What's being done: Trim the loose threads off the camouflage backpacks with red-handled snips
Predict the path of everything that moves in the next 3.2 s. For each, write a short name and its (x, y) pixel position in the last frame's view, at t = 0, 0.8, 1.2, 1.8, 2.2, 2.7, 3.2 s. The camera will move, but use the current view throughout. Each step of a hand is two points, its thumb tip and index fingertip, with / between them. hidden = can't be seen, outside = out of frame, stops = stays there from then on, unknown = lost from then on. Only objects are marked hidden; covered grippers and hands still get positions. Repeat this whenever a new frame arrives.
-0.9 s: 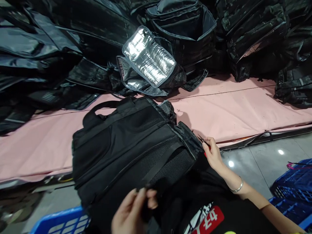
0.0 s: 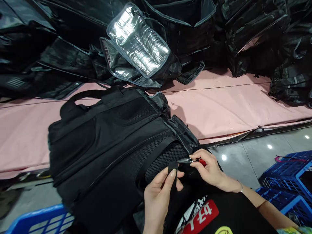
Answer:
red-handled snips: (192, 161) (198, 159) (198, 157) (193, 162) (193, 163) (194, 161) (197, 163)
left hand: (177, 171)/(180, 170) (180, 179)/(181, 182) (183, 173)/(185, 167) (179, 171)/(178, 168) (181, 173)/(179, 168) stops
right hand: (191, 163)/(189, 160) (190, 166)/(186, 158) (185, 160)/(189, 164) (195, 163)/(190, 159) (194, 165)/(190, 161) (196, 162)/(194, 161) (199, 163)/(196, 161)

